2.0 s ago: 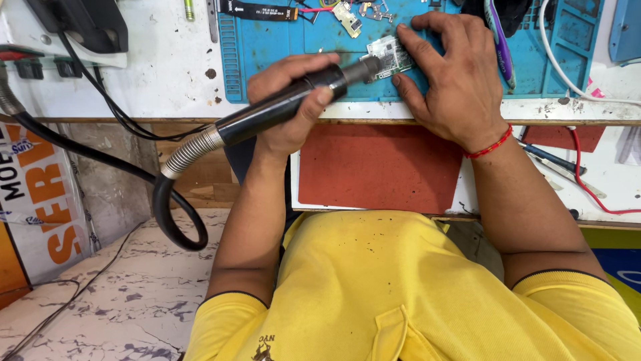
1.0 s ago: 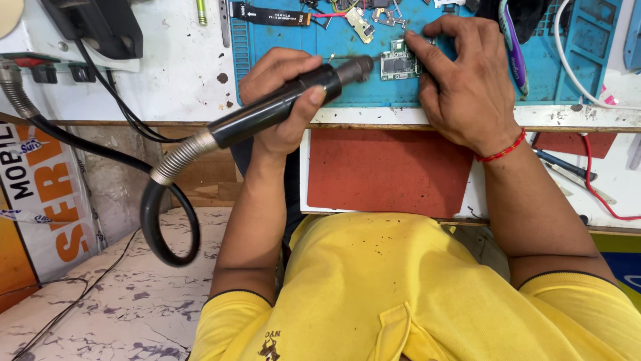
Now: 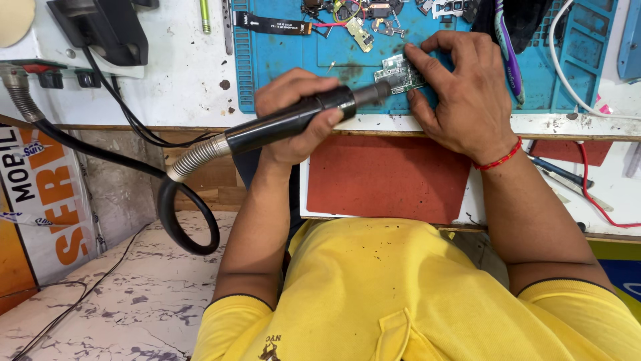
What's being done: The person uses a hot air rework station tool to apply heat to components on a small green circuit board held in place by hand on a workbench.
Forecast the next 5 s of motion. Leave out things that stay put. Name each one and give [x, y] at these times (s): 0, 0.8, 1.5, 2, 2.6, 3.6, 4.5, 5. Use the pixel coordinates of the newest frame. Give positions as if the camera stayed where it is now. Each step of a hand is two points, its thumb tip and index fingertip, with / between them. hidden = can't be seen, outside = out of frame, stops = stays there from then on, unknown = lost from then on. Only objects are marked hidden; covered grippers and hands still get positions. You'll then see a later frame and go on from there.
left hand: [341, 112]/[336, 83] [325, 92]/[311, 68] [331, 90]/[319, 67] [334, 94]/[322, 70] [350, 117]/[344, 85] [339, 100]/[328, 74] [346, 116]/[340, 88] [347, 116]/[339, 87]
right hand: [419, 93]/[412, 55] [415, 92]/[418, 50] [428, 83]/[422, 46] [427, 86]/[421, 49] [426, 84]/[421, 49] [427, 86]/[423, 50] [417, 87]/[417, 53] [419, 87]/[417, 53]

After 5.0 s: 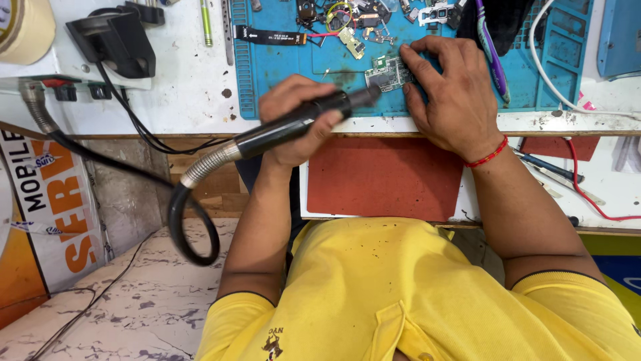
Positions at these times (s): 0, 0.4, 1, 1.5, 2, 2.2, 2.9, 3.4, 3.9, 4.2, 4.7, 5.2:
black hot air gun handpiece: [294, 123] [271, 114] [287, 126] [287, 121] [285, 116] [292, 118] [285, 116] [275, 116] [286, 122] [280, 131] [286, 120] [281, 108]
left hand: [339, 117]/[331, 90] [305, 91]/[301, 72] [331, 114]/[324, 91] [333, 110]/[326, 85] [327, 100]/[320, 76] [338, 109]/[330, 82] [328, 102]/[321, 76] [318, 108]/[315, 81] [332, 114]/[326, 89] [323, 120]/[315, 92] [333, 111]/[323, 81] [325, 95]/[314, 67]

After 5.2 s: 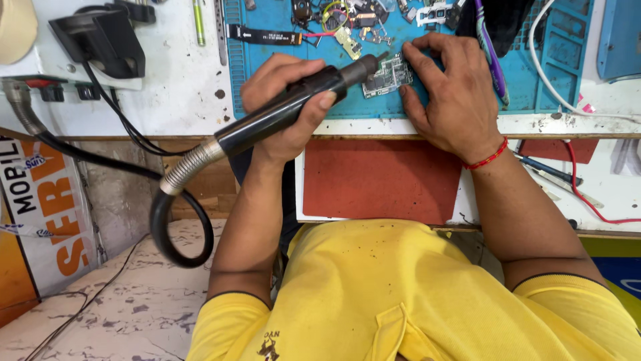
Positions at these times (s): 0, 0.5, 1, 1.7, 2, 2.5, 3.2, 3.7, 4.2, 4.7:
black hot air gun handpiece: [283, 110] [299, 120] [298, 118] [298, 119] [297, 113] [290, 110] [287, 111] [279, 113] [275, 117] [286, 122]
left hand: [328, 97]/[317, 69] [346, 110]/[340, 84] [344, 113]/[340, 84] [342, 104]/[336, 79] [343, 100]/[335, 76] [327, 91]/[317, 70] [324, 87]/[316, 69] [320, 95]/[320, 78] [317, 102]/[313, 81] [331, 114]/[324, 90]
right hand: [405, 88]/[408, 51] [404, 93]/[408, 52] [403, 90]/[404, 53] [401, 91]/[404, 52] [403, 91]/[405, 53] [403, 91]/[405, 53] [404, 91]/[409, 53] [394, 94]/[396, 54] [401, 95]/[402, 56] [401, 93]/[398, 59]

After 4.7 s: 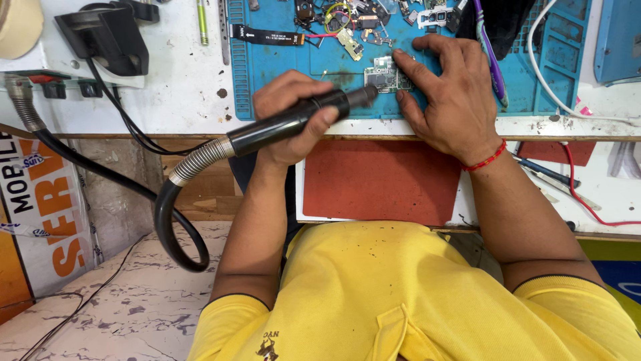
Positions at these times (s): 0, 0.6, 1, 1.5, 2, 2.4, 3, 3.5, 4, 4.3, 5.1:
left hand: [335, 113]/[328, 89] [327, 104]/[322, 84] [331, 101]/[324, 80] [323, 94]/[312, 72] [331, 97]/[319, 74] [327, 93]/[316, 72] [334, 115]/[328, 90] [332, 101]/[323, 79] [324, 90]/[312, 71] [327, 106]/[320, 83] [328, 100]/[317, 77]
right hand: [403, 94]/[401, 60] [404, 93]/[401, 55] [411, 91]/[400, 56] [411, 92]/[416, 48] [411, 88]/[420, 45] [410, 90]/[416, 49] stops

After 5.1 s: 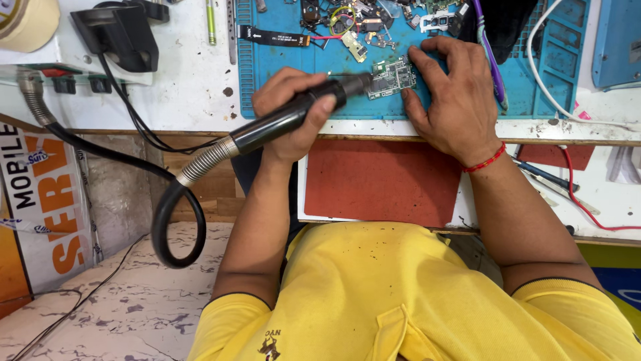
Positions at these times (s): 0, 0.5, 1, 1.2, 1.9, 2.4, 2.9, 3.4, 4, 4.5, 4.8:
black hot air gun handpiece: [290, 116] [286, 115] [286, 118] [290, 118] [287, 116] [286, 115] [291, 120] [290, 121] [281, 107] [285, 108] [286, 116]
left hand: [332, 102]/[322, 80] [327, 100]/[319, 82] [328, 104]/[323, 85] [332, 103]/[325, 86] [329, 106]/[326, 84] [329, 110]/[325, 83] [335, 113]/[331, 87] [336, 117]/[332, 89] [319, 91]/[310, 70] [327, 92]/[318, 72] [330, 112]/[326, 85]
right hand: [407, 93]/[415, 55] [409, 93]/[418, 55] [399, 97]/[403, 60] [410, 94]/[407, 57] [410, 95]/[408, 57] [415, 95]/[407, 60] [407, 94]/[418, 53] stops

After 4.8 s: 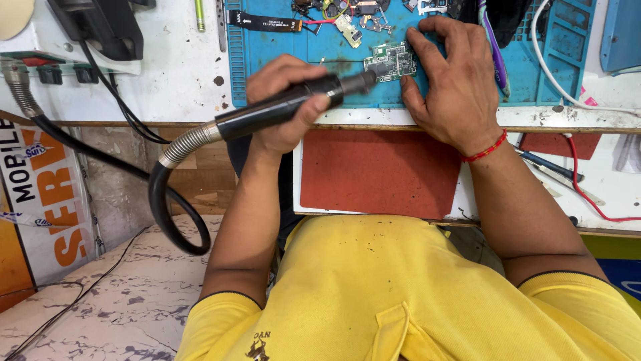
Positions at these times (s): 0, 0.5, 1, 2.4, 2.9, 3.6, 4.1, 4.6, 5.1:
black hot air gun handpiece: [280, 106] [282, 109] [287, 114] [278, 121] [288, 114] [292, 121] [290, 119] [286, 112] [284, 110]
small green circuit board: [390, 62] [389, 64] [390, 64] [380, 74] [389, 66] [388, 66] [390, 70] stops
left hand: [326, 102]/[322, 74] [329, 102]/[326, 75] [335, 107]/[330, 82] [323, 115]/[320, 90] [334, 109]/[328, 82] [340, 118]/[333, 90] [334, 110]/[328, 86] [328, 96]/[316, 73] [325, 89]/[315, 70]
right hand: [411, 82]/[415, 39] [411, 83]/[415, 40] [412, 82]/[415, 42] [403, 90]/[401, 51] [410, 82]/[411, 43] stops

